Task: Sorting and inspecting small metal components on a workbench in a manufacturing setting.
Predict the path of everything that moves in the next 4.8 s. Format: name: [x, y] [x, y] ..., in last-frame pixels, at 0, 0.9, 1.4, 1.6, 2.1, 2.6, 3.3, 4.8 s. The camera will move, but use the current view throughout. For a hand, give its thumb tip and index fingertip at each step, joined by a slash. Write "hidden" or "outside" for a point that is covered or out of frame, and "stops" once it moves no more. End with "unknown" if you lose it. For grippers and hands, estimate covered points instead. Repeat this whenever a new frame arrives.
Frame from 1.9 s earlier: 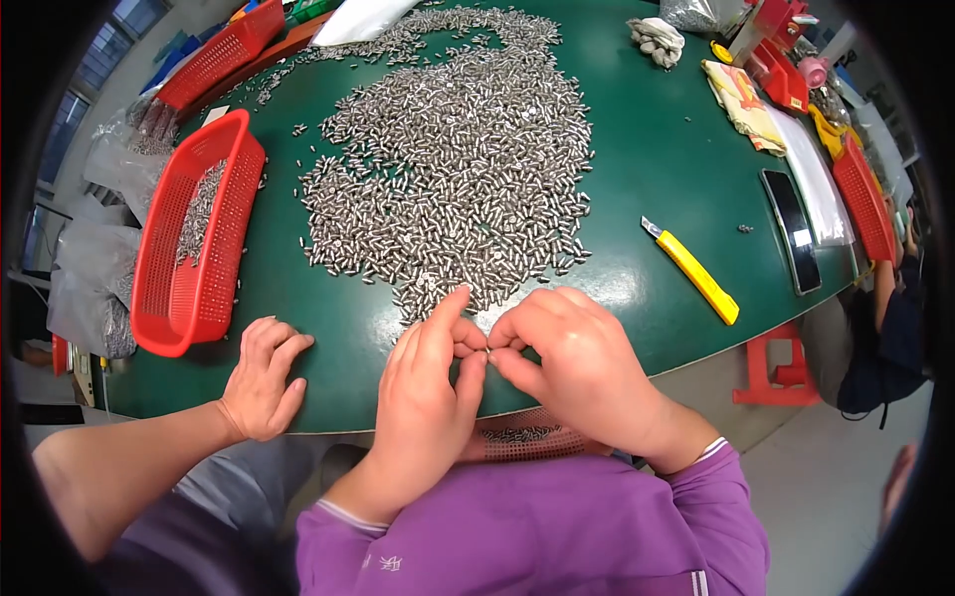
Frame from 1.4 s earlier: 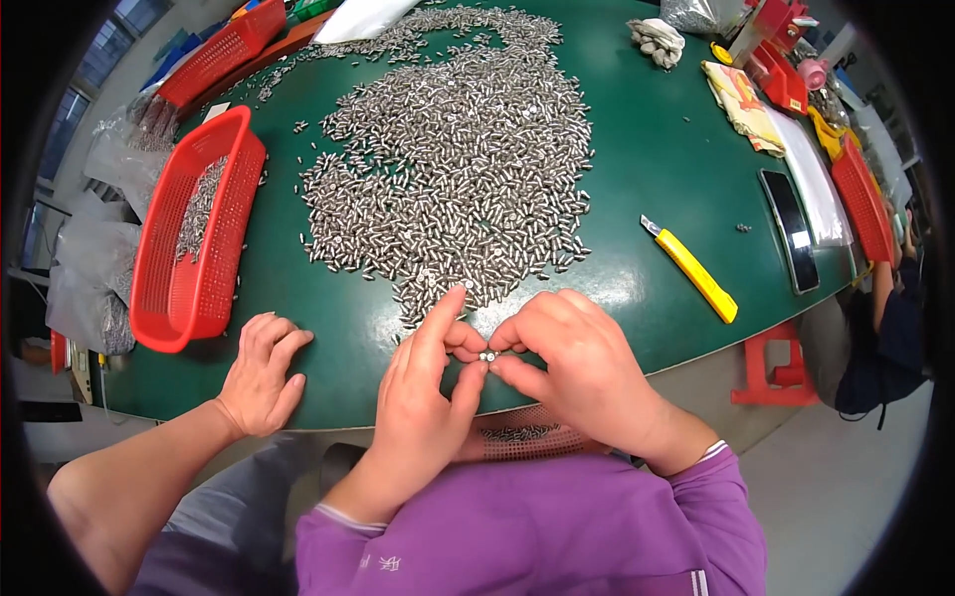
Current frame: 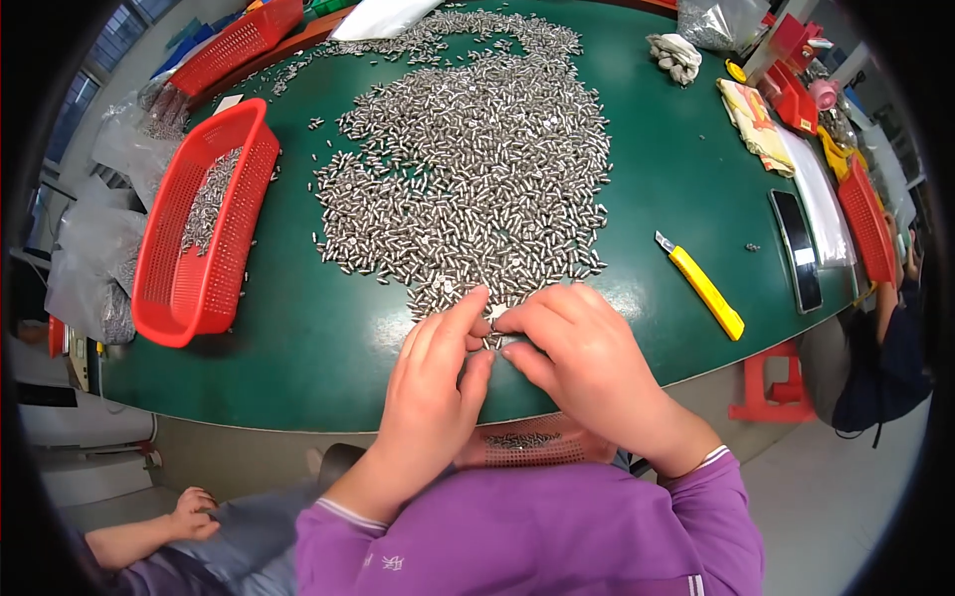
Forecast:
small bunch of metal pins: [492, 340] [499, 352] [499, 348] [498, 351] [498, 356] [501, 364] [497, 364] hidden
left hand: [481, 357]/[480, 286] [485, 367]/[481, 292] [485, 362]/[476, 290] [485, 365]/[480, 292] [484, 364]/[479, 292] [480, 374]/[483, 305] [472, 369]/[474, 316] [475, 369]/[470, 282]
right hand: [521, 354]/[512, 327] [526, 352]/[513, 338] [518, 354]/[517, 330] [520, 353]/[517, 328] [515, 355]/[513, 329] [518, 370]/[513, 339] [502, 371]/[498, 345] [520, 362]/[516, 348]

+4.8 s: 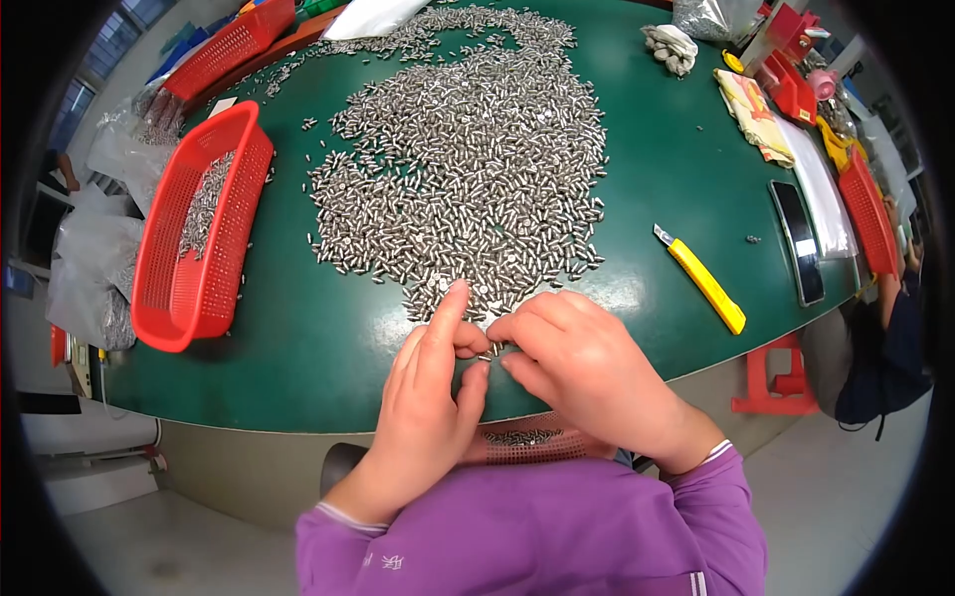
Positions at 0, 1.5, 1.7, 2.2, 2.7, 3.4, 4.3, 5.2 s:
small bunch of metal pins: [492, 350] [501, 356] [500, 357] [499, 358] [502, 369] [505, 369] hidden hidden
left hand: [473, 368]/[465, 281] [475, 356]/[493, 290] [473, 360]/[486, 291] [479, 368]/[470, 287] [485, 371]/[487, 302] [487, 376]/[485, 296] [444, 358]/[423, 283] [472, 362]/[471, 287]
right hand: [518, 361]/[514, 346] [523, 360]/[526, 340] [522, 367]/[529, 346] [525, 364]/[533, 352] [517, 374]/[526, 362] [520, 377]/[522, 360] [537, 432]/[530, 415] [526, 363]/[519, 350]

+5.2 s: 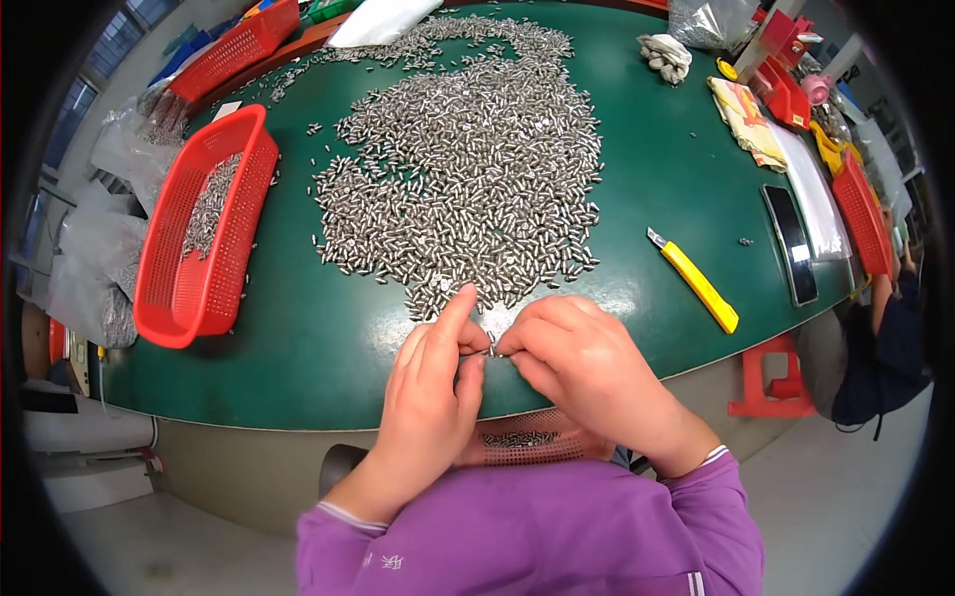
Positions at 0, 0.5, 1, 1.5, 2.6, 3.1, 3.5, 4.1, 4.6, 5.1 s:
small bunch of metal pins: [492, 349] [494, 355] [493, 364] [487, 364] [486, 367] [492, 364] [489, 364] [489, 364] hidden hidden
left hand: [471, 361]/[471, 286] [470, 357]/[456, 278] [478, 371]/[472, 292] [476, 378]/[472, 293] [471, 375]/[471, 310] [472, 373]/[470, 306] [471, 378]/[457, 295] [450, 367]/[418, 286] [439, 356]/[421, 289] [424, 335]/[423, 295]
right hand: [524, 361]/[517, 348] [524, 364]/[515, 343] [510, 370]/[513, 357] [509, 376]/[512, 361] [508, 381]/[502, 361] [518, 374]/[507, 354] [514, 377]/[507, 354] [498, 381]/[493, 353] [553, 455]/[548, 436] [647, 326]/[663, 339]

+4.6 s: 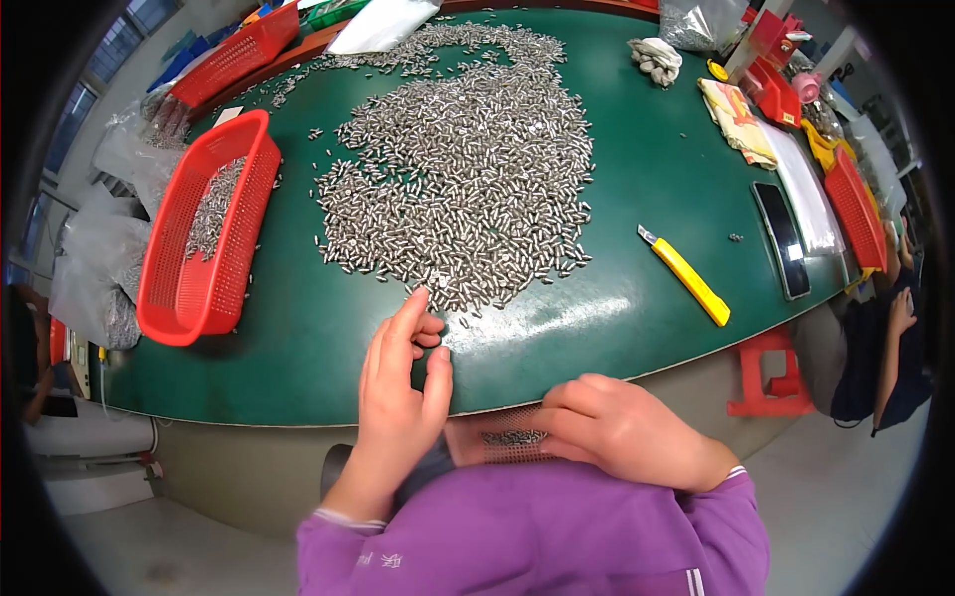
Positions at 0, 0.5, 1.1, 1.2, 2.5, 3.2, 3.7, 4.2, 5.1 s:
left hand: [438, 353]/[420, 287] [423, 333]/[422, 294] [419, 323]/[420, 289] [419, 319]/[420, 285] [449, 340]/[412, 272] [486, 357]/[482, 283] [488, 356]/[492, 286] [491, 355]/[489, 284] [472, 360]/[467, 285]
right hand: [550, 448]/[545, 429] [639, 322]/[656, 334] [626, 308]/[608, 273] [630, 309]/[613, 280] [609, 380]/[618, 339] [530, 341]/[523, 319] [532, 345]/[523, 328] [534, 351]/[523, 332] [511, 360]/[503, 338]

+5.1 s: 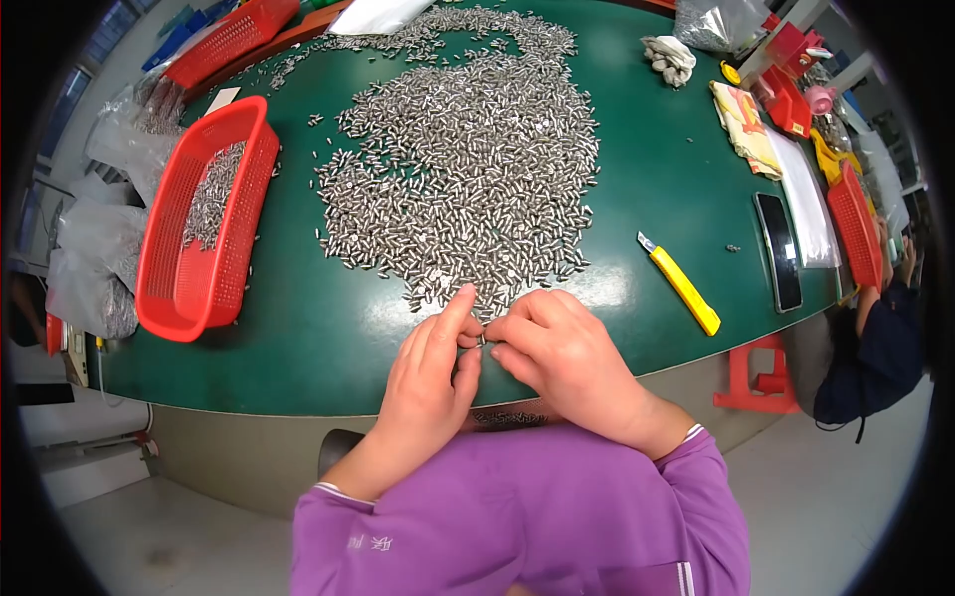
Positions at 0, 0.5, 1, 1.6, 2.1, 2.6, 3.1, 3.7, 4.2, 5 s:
right hand: [507, 356]/[500, 336] [508, 354]/[499, 338] [507, 356]/[502, 343] [512, 356]/[505, 336] [508, 354]/[509, 347] [510, 359]/[509, 351] [507, 366]/[502, 344] [524, 358]/[522, 346] [519, 358]/[500, 337] [506, 367]/[485, 337]

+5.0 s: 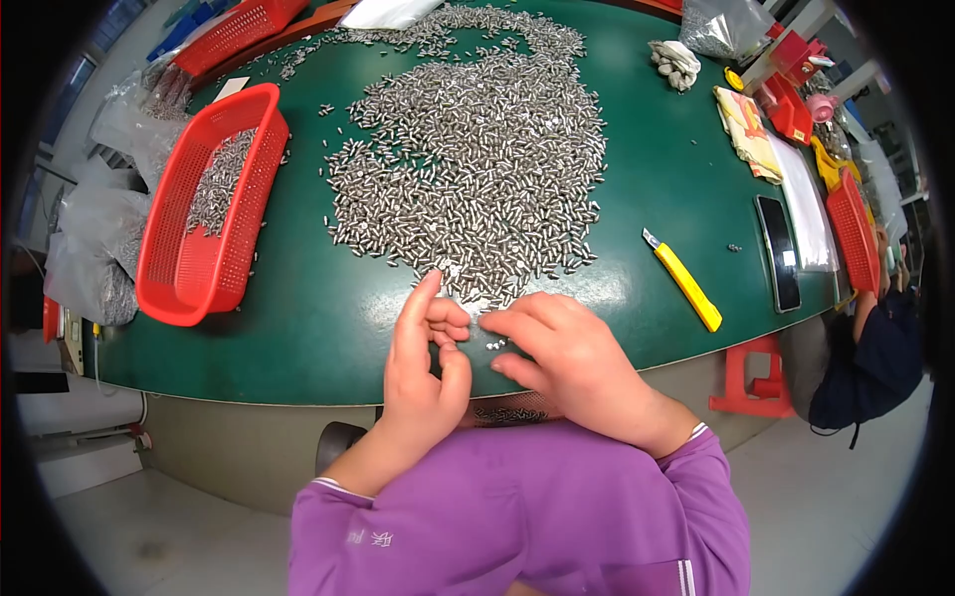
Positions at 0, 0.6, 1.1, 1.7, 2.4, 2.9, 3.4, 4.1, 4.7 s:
small bunch of metal pins: hidden [496, 311] [493, 326] [492, 328] [494, 324] [497, 333] [495, 335] hidden hidden
left hand: [446, 347]/[433, 270] [482, 330]/[473, 252] [478, 338]/[478, 261] [479, 329]/[474, 265] [478, 330]/[468, 267] [480, 334]/[474, 271] [482, 340]/[461, 254] [463, 330]/[454, 257] [478, 333]/[489, 264]
right hand: [512, 358]/[493, 327] [516, 341]/[514, 319] [513, 330]/[511, 317] [510, 335]/[514, 324] [516, 335]/[512, 318] [510, 335]/[518, 325] [511, 345]/[516, 325] [524, 402]/[521, 385] [520, 334]/[518, 315]

